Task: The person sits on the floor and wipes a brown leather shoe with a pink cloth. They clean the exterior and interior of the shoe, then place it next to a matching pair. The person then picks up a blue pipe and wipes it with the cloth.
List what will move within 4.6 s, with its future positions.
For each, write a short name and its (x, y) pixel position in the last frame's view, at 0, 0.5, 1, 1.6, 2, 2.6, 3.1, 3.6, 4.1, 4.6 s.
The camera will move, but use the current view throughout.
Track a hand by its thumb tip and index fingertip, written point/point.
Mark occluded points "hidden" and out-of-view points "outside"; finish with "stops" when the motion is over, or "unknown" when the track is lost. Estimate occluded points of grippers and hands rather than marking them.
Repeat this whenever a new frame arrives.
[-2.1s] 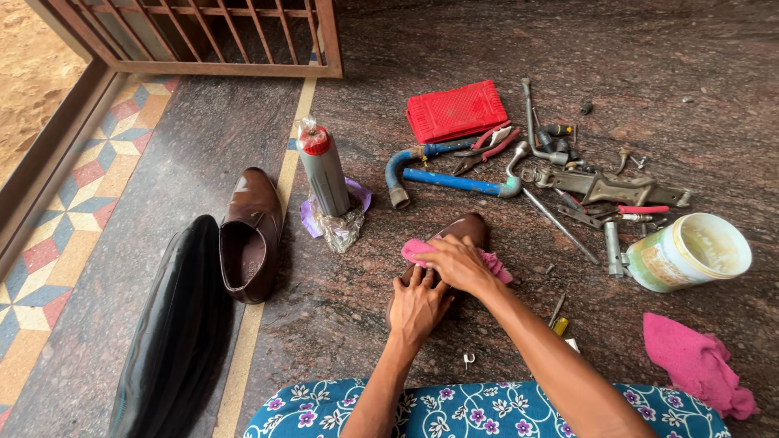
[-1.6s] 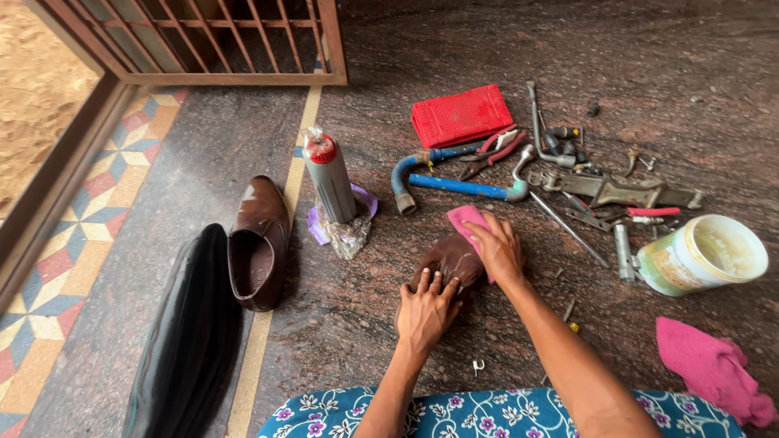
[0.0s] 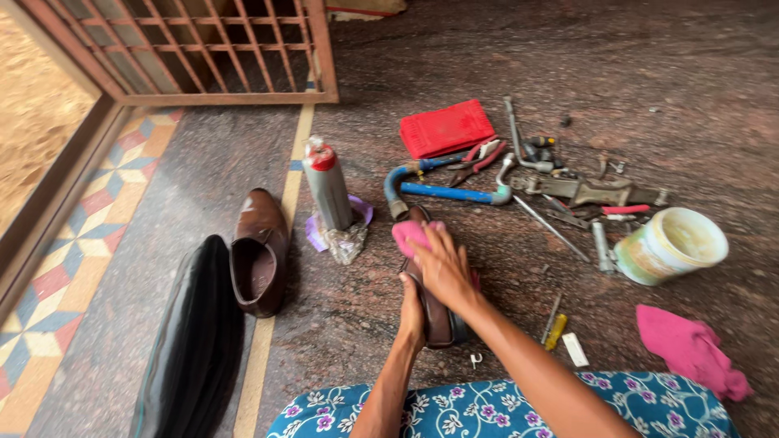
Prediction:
brown leather shoe: (428, 286) (423, 275) (422, 265) (427, 284) (426, 261) (419, 275) (421, 278) (421, 257) (436, 291) (440, 286)
pink cloth: (419, 241) (408, 271) (433, 297) (415, 255) (430, 291) (433, 251) (442, 293) (476, 272) (438, 269) (466, 230)
left hand: (401, 274)/(430, 264) (384, 281)/(417, 267) (391, 277)/(427, 271) (387, 278)/(418, 267) (393, 271)/(428, 267) (399, 266)/(420, 265) (400, 275)/(403, 288) (439, 291)/(397, 251) (427, 303)/(422, 278) (430, 305)/(419, 267)
right hand: (419, 261)/(411, 241) (423, 287)/(407, 281) (435, 310)/(428, 295) (420, 268)/(411, 258) (437, 310)/(428, 293) (430, 256)/(426, 240) (446, 299)/(437, 287) (472, 263)/(479, 227) (439, 291)/(418, 272) (464, 244)/(463, 226)

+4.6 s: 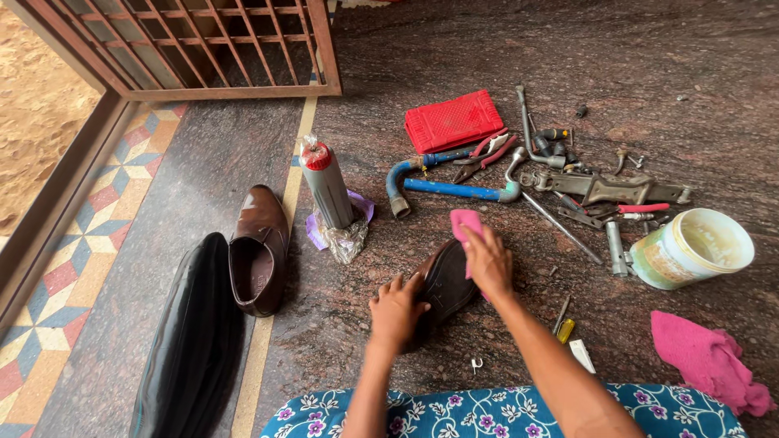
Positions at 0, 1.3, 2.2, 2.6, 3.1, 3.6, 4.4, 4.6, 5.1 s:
brown leather shoe: (438, 290) (441, 295) (300, 296) (230, 279) (247, 247) (231, 258) (249, 294) (242, 279) (232, 271)
brown leather shoe: (259, 249) (259, 249) (259, 249) (259, 249) (259, 249) (259, 249) (259, 249) (259, 249) (282, 248)
pink cloth: (467, 230) (448, 216) (341, 342) (257, 345) (271, 314) (258, 304) (320, 306) (310, 299) (356, 310)
black leather pouch: (187, 338) (187, 338) (187, 338) (187, 338) (187, 338) (187, 338) (178, 325) (172, 311) (164, 298)
left hand: (428, 309)/(416, 269) (433, 297)/(430, 271) (262, 331)/(270, 303) (197, 331)/(205, 304) (218, 312)/(221, 292) (286, 319)/(287, 305) (213, 353)/(180, 313) (192, 328)/(168, 292) (256, 341)/(238, 316)
right hand: (465, 245)/(465, 226) (457, 231)/(444, 223) (349, 360)/(311, 307) (279, 368)/(224, 333) (272, 321)/(262, 316) (264, 315)/(242, 306) (276, 335)/(272, 340) (261, 318)/(251, 322) (331, 306)/(309, 254)

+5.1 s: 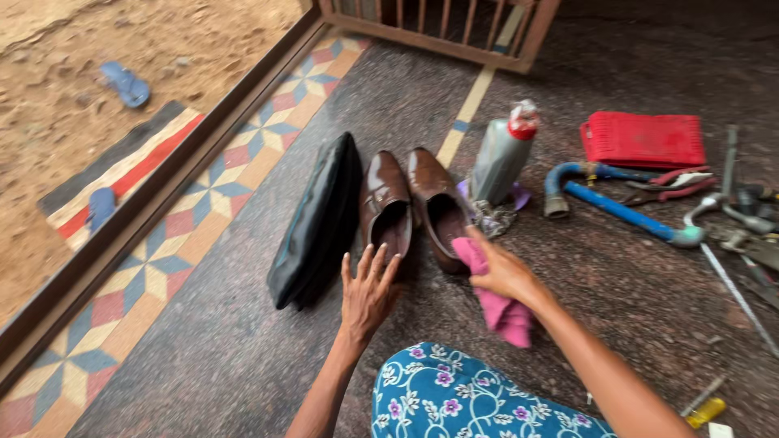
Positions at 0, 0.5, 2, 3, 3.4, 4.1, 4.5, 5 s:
brown leather shoe: (438, 207) (435, 223) (411, 226) stops
pink cloth: (494, 294) (430, 290) (573, 325) outside stops
curved blue pipe with metal fitting: (583, 169) (583, 169) (583, 169) (583, 169) (583, 169) (583, 169) (598, 163) (580, 186)
straight blue pipe with elbow: (628, 214) (628, 214) (628, 214) (628, 214) (628, 214) (662, 252) stops
long steel lug wrench: (730, 286) (730, 286) (730, 286) (730, 286) (730, 286) (775, 274) outside outside
left hand: (399, 283)/(394, 254) (392, 275)/(400, 251) (534, 286)/(543, 276) (597, 316)/(603, 310) (615, 236)/(631, 217) (674, 261)/(682, 249) (588, 169)/(591, 149) (563, 205)/(576, 176)
right hand: (470, 280)/(467, 223) (444, 301)/(425, 268) (609, 347)/(583, 327) outside outside outside outside (770, 282)/(750, 247)

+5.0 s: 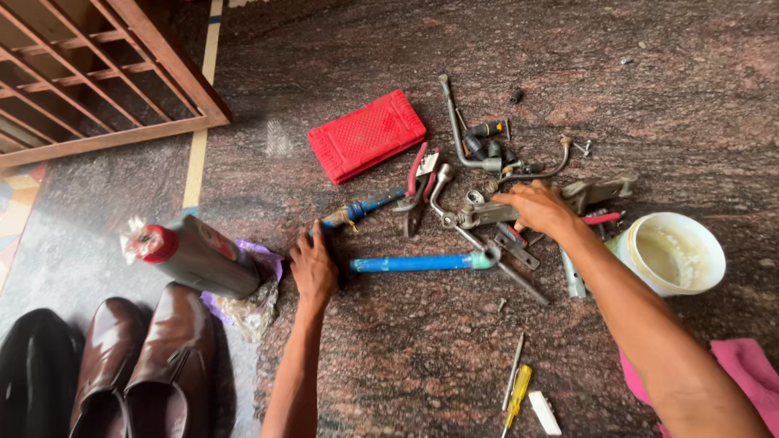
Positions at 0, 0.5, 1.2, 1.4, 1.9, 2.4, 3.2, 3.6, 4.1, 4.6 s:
pink cloth: (745, 377) (745, 377) (745, 377) (745, 377) (745, 377) (745, 377) (743, 385) (742, 390) (566, 406) outside
curved blue pipe with metal fitting: (331, 221) (343, 284) (350, 298) (350, 298) (350, 298) (338, 311) (338, 317) stops
straight blue pipe with elbow: (421, 263) (407, 346) (412, 359) (407, 361) (413, 372) (403, 395) stops
rusty metal car jack: (548, 203) (530, 254) (534, 262) stops
red-handled pliers: (417, 187) (423, 234) stops
long steel lug wrench: (484, 248) (458, 329) (461, 342) stops
left hand: (322, 254)/(314, 220) (340, 328)/(321, 289) (474, 332)/(474, 290) (476, 390)/(454, 346) (462, 357)/(445, 335) (320, 344)/(330, 324) (214, 428)/(220, 413) outside/(233, 425) outside/(237, 423) (186, 408)/(212, 384)
right hand: (523, 224)/(495, 198) (509, 284)/(476, 261) (650, 247)/(654, 254) (724, 183)/(738, 202) (479, 187)/(480, 217) (551, 214)/(535, 203) (702, 387)/(687, 357) (753, 389)/(721, 345) (571, 409)/(592, 351) outside

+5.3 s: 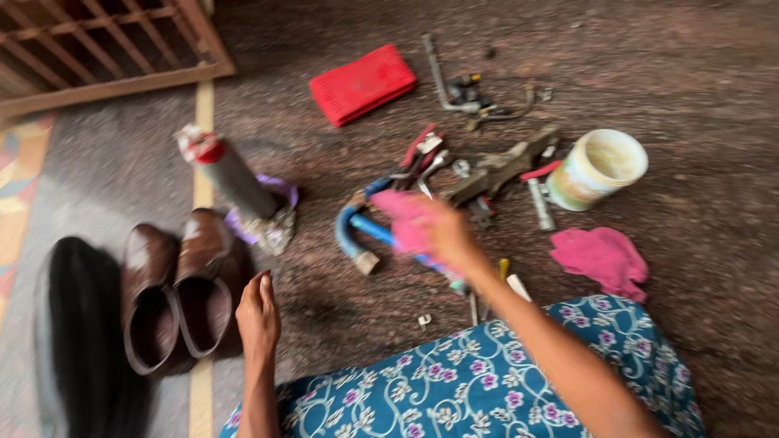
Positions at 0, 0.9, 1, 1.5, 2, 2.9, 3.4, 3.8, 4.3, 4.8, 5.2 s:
pink cloth: (408, 221) (711, 285) (711, 285) hidden hidden hidden hidden hidden hidden hidden hidden
pink cloth: (600, 260) (553, 234) (527, 230) (338, 228) (358, 194) (427, 225) (296, 272) (420, 201) (403, 193) stops
curved blue pipe with metal fitting: (355, 204) (355, 204) (364, 197) (354, 199) (355, 199) (315, 199) (311, 241) (341, 235) (329, 235) (330, 228) (328, 223)
grey oil bottle with red cap: (229, 174) (229, 174) (229, 174) (229, 174) (229, 174) (229, 174) (229, 174) (229, 174) (229, 174) (282, 147) (348, 120)
purple and clear plastic wrapper: (265, 220) (265, 220) (265, 220) (265, 220) (265, 220) (265, 220) (265, 220) (265, 220) (277, 224) (311, 198) (357, 174)
left hand: (263, 277)/(265, 272) (361, 266)/(346, 250) (365, 266)/(355, 251) (359, 257)/(344, 246) (369, 245)/(341, 219) (319, 241)/(300, 235) (319, 283)/(304, 275) (332, 267)/(315, 272) (321, 263)/(308, 272) (316, 258)/(305, 260) (313, 256)/(301, 251)
right hand: (418, 226)/(407, 208) (561, 210)/(555, 203) (528, 200)/(522, 200) (349, 248)/(333, 218) (371, 200)/(350, 190) (421, 218)/(416, 191) (341, 268)/(298, 259) (378, 199)/(369, 175) (295, 191)/(297, 185) (329, 159)/(327, 158) (380, 146)/(382, 139)

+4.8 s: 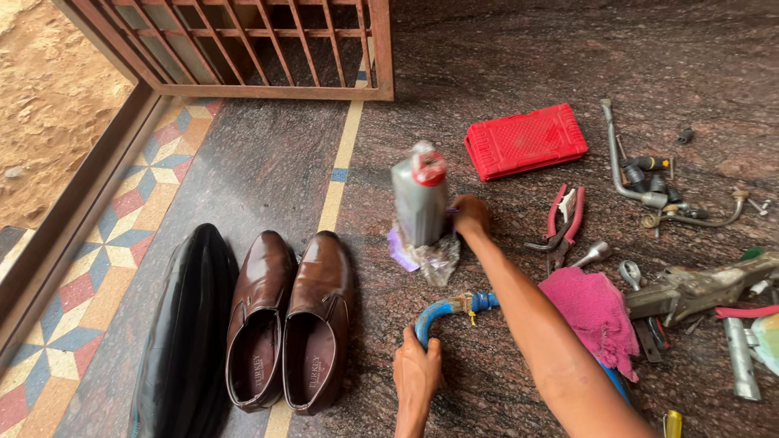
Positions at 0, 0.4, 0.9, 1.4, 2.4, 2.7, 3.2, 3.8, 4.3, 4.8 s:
pink cloth: (590, 316) (590, 316) (590, 340) (573, 349) (505, 354) (562, 361) (565, 352) stops
curved blue pipe with metal fitting: (453, 305) (452, 298) (465, 305) (473, 313) (460, 314) (462, 314) (459, 309) stops
grey oil bottle with red cap: (421, 197) (497, 181) (517, 194) (517, 194) (517, 194) (517, 194) (514, 197) (499, 197) (494, 191) (495, 188)
purple and clear plastic wrapper: (426, 251) (484, 239) (506, 254) (506, 254) (506, 254) (506, 254) (506, 254) (475, 251) (471, 240) (464, 238)
left hand: (432, 339)/(415, 333) (428, 334)/(412, 320) (436, 342)/(420, 318) (443, 348)/(433, 328) (426, 340)/(430, 330) (423, 334)/(424, 329) (430, 326)/(427, 320) (428, 334)/(415, 322) (429, 332)/(416, 317) (428, 335)/(412, 313)
right hand: (455, 212)/(452, 211) (517, 213)/(519, 205) (556, 331)/(566, 273) (570, 335)/(556, 307) (515, 329)/(494, 295) (556, 335)/(543, 281) (510, 204)/(527, 143) (518, 234)/(542, 178) (498, 205)/(505, 136) (510, 250)/(531, 187)

